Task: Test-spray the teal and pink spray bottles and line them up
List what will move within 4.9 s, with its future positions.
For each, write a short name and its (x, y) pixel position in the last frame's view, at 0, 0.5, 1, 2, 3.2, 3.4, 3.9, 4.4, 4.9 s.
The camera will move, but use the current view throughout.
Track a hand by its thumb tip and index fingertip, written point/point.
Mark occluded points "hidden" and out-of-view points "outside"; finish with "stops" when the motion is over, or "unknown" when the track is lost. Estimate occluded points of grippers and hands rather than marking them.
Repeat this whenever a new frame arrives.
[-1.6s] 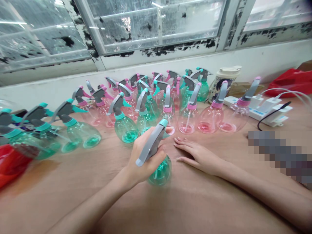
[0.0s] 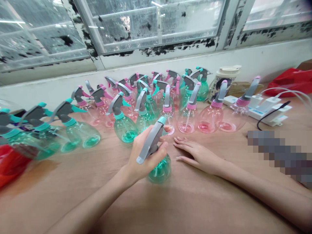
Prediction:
teal spray bottle: (157, 157) (157, 157) (156, 158) (156, 158) (158, 159) (157, 159) (127, 166) (92, 145) (99, 133)
left hand: (166, 143)/(170, 131) (164, 141)/(169, 137) (166, 143)/(169, 135) (165, 143)/(169, 136) (167, 139)/(165, 126) (166, 145)/(157, 125) (130, 162)/(127, 153) (95, 138)/(92, 137) (103, 127)/(100, 126)
right hand: (179, 160)/(172, 145) (179, 160)/(172, 144) (178, 160)/(172, 144) (178, 160)/(173, 145) (177, 159)/(172, 144) (177, 159)/(171, 144) (180, 161)/(173, 147) (168, 160)/(166, 152) (122, 138)/(130, 125)

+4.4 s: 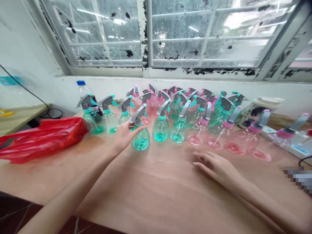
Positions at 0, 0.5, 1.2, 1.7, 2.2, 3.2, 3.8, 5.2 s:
teal spray bottle: (140, 131) (143, 124) (145, 121) stops
teal spray bottle: (161, 124) (161, 124) (162, 124) (161, 128) (168, 162) (198, 160) (199, 158) (199, 156)
left hand: (146, 126)/(140, 125) (149, 120)/(144, 119) (149, 117)/(146, 116) (138, 125)/(134, 116) (179, 164)/(171, 137) (206, 152)/(213, 135) (208, 150)/(213, 143) (207, 150)/(213, 136)
right hand: (198, 164)/(194, 157) (166, 132)/(170, 124) (157, 127)/(165, 115) (156, 132)/(164, 121) (164, 175)/(170, 153) (205, 167)/(199, 154) (207, 168)/(199, 154) (207, 169)/(200, 155)

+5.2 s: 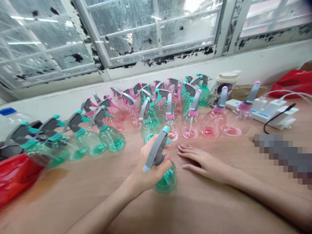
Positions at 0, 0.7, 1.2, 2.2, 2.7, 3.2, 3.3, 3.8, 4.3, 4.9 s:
left hand: (169, 157)/(173, 137) (167, 156)/(173, 141) (166, 156)/(170, 141) (166, 157)/(168, 149) (167, 155)/(171, 140) (167, 154)/(166, 152) (167, 155)/(166, 153) (167, 156)/(169, 144) (166, 155)/(169, 141) (167, 157)/(168, 148)

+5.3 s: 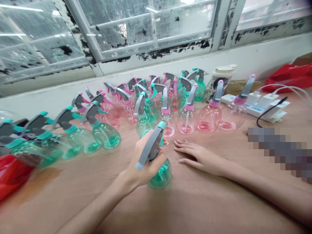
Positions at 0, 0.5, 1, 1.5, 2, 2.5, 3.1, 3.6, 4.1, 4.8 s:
teal spray bottle: (157, 162) (158, 162) (157, 168) (148, 169) (124, 138) (124, 131) (124, 126) stops
teal spray bottle: (143, 120) (143, 120) (143, 120) (143, 120) (143, 120) (143, 120) (142, 123) (145, 153) (185, 172) (163, 190)
left hand: (162, 150)/(159, 149) (170, 150)/(160, 132) (164, 174)/(153, 149) (154, 183)/(141, 161) (131, 144)/(115, 137) (131, 136)/(114, 132) (132, 133)/(113, 124) (120, 135)/(112, 130) (165, 177)/(162, 159) (165, 165)/(172, 141)
right hand: (181, 163)/(173, 148) (181, 162)/(172, 149) (180, 163)/(173, 151) (180, 163)/(173, 151) (180, 163)/(173, 153) (150, 140)/(148, 129) (140, 127)/(148, 115) (143, 160)/(150, 140) (179, 183)/(189, 161) (185, 170)/(179, 148)

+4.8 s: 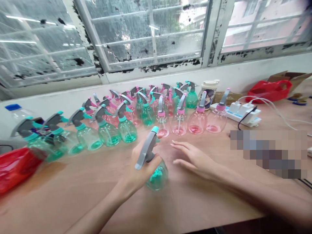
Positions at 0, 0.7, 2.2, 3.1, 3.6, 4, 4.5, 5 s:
teal spray bottle: (155, 165) (155, 147) (153, 146) (152, 146) (153, 146) (153, 146) (155, 149) (155, 147)
left hand: (158, 153)/(164, 135) (160, 143)/(168, 124) (158, 144)/(162, 129) (155, 144)/(157, 140) (158, 144)/(162, 128) (159, 144)/(165, 128) (164, 151)/(170, 133) (164, 149)/(169, 126)

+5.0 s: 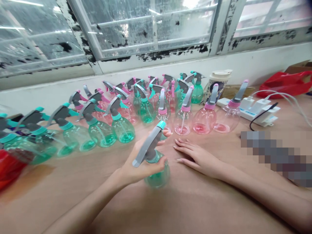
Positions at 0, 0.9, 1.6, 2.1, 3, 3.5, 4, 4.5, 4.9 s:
left hand: (165, 157)/(172, 128) (163, 155)/(165, 148) (167, 156)/(173, 127) (167, 157)/(177, 142) (168, 156)/(173, 127) (168, 156)/(173, 129) (165, 153)/(169, 141) (166, 151)/(166, 131) (170, 153)/(168, 131)

